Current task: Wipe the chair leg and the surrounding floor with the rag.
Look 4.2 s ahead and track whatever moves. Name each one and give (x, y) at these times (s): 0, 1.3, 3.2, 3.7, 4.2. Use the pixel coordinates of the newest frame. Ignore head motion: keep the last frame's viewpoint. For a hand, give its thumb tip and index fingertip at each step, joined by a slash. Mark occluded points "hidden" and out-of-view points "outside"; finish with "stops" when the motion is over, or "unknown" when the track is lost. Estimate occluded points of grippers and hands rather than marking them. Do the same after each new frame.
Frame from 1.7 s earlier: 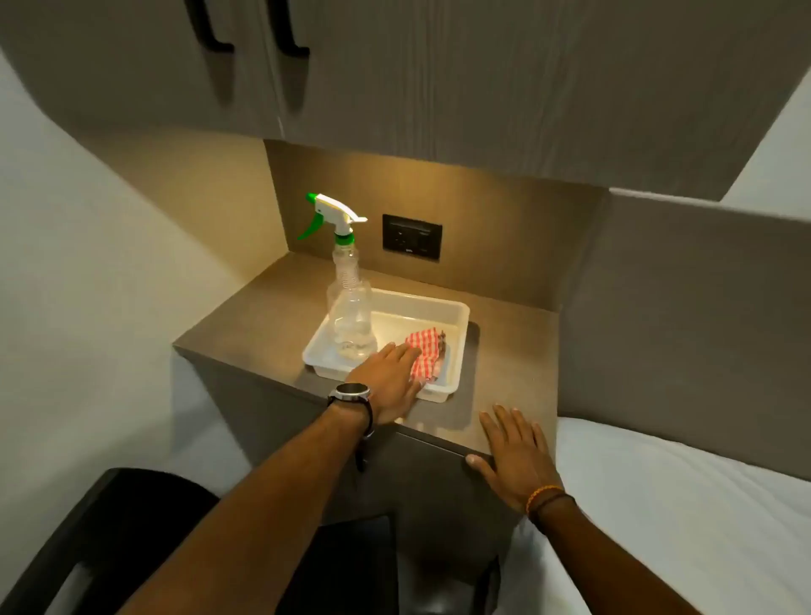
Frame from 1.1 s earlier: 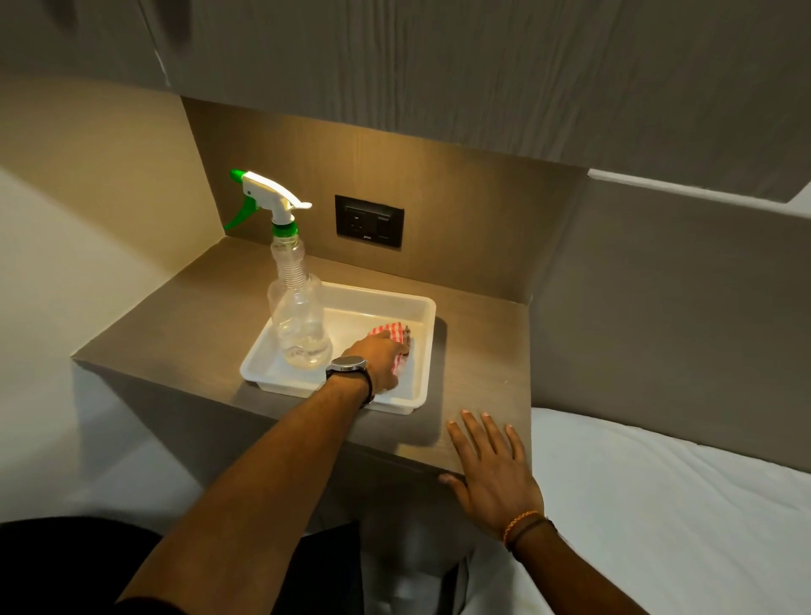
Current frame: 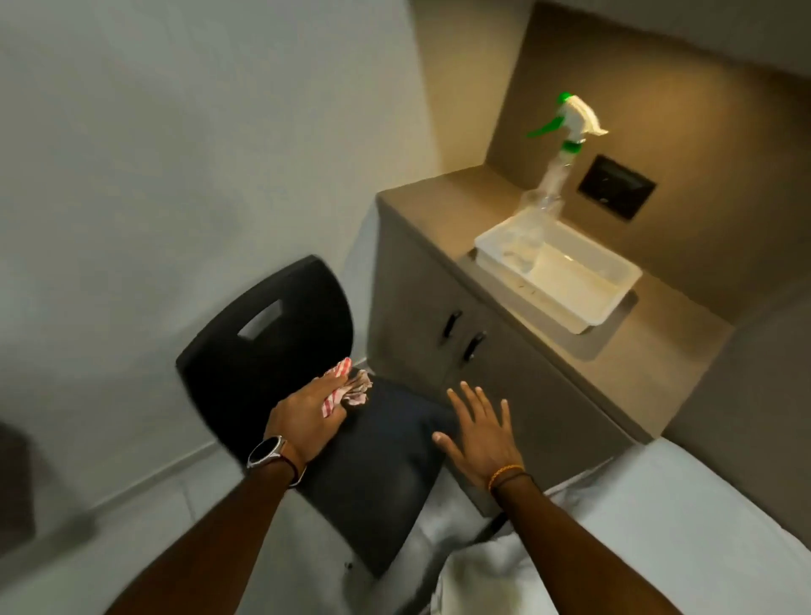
red and white checkered rag: (347, 385) (368, 580) hidden hidden (368, 572)
left hand: (343, 404)/(345, 364) (364, 591)/(362, 572) unknown
right hand: (435, 431)/(451, 392) (354, 528)/(353, 497) stops

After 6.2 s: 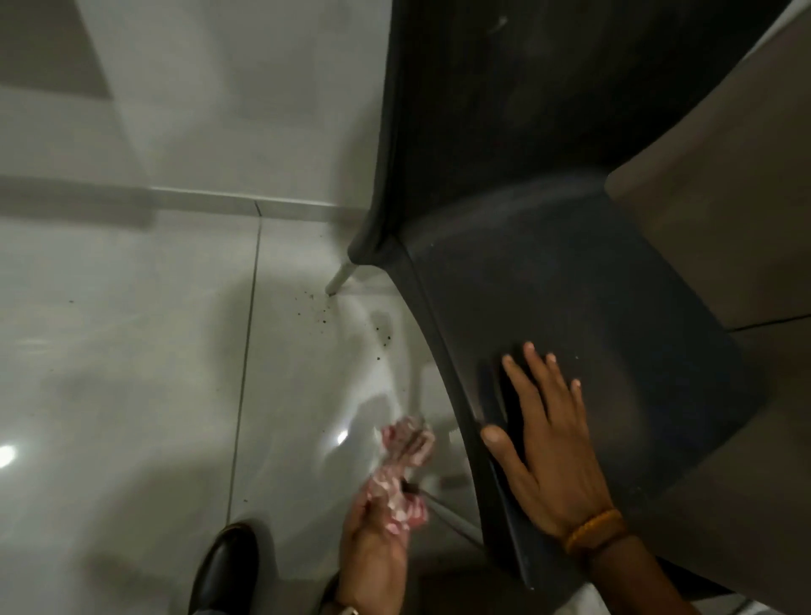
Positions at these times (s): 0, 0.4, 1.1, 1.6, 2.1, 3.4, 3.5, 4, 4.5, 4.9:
red and white checkered rag: (400, 473) (317, 309) (341, 256) (358, 240) (334, 265) (350, 250) (337, 264) (359, 228) (331, 269) (353, 228)
left hand: (409, 483)/(420, 470) (311, 323)/(326, 304) (343, 254)/(362, 248) (348, 255)/(361, 247) (336, 263)/(355, 259) (348, 268)/(353, 247) (333, 270)/(345, 253) (344, 260)/(350, 243) (326, 272)/(328, 274) (342, 252)/(344, 242)
right hand: (490, 418)/(506, 356) (408, 297)/(431, 242) (405, 289)/(425, 231) stops

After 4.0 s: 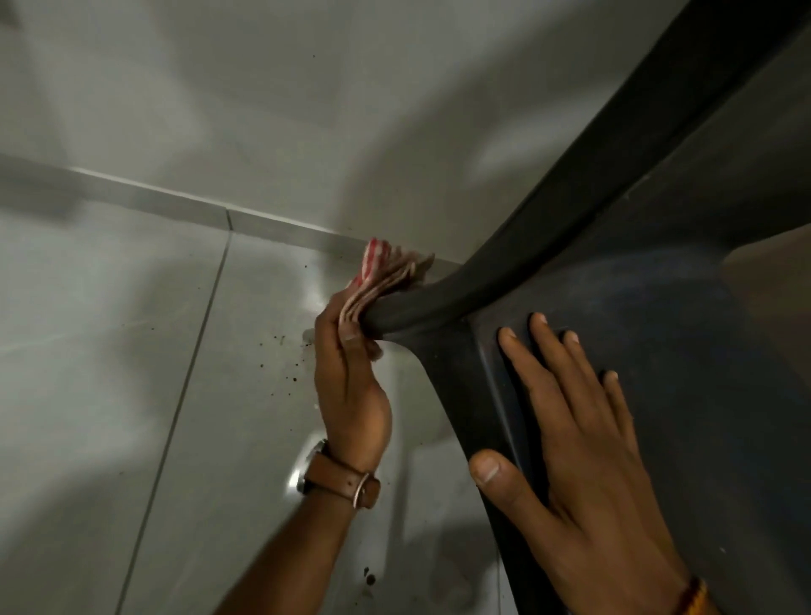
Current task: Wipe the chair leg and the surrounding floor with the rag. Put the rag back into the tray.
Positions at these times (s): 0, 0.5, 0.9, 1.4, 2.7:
red and white checkered rag: (378, 279) (316, 317) (371, 281) (317, 172) hidden
left hand: (348, 325)/(359, 299) (309, 322)/(311, 321) (348, 316)/(352, 298) (252, 148)/(275, 170) unknown
right hand: (479, 446)/(505, 321) (487, 454)/(507, 323) (486, 448)/(511, 325) (538, 421)/(544, 309) unknown

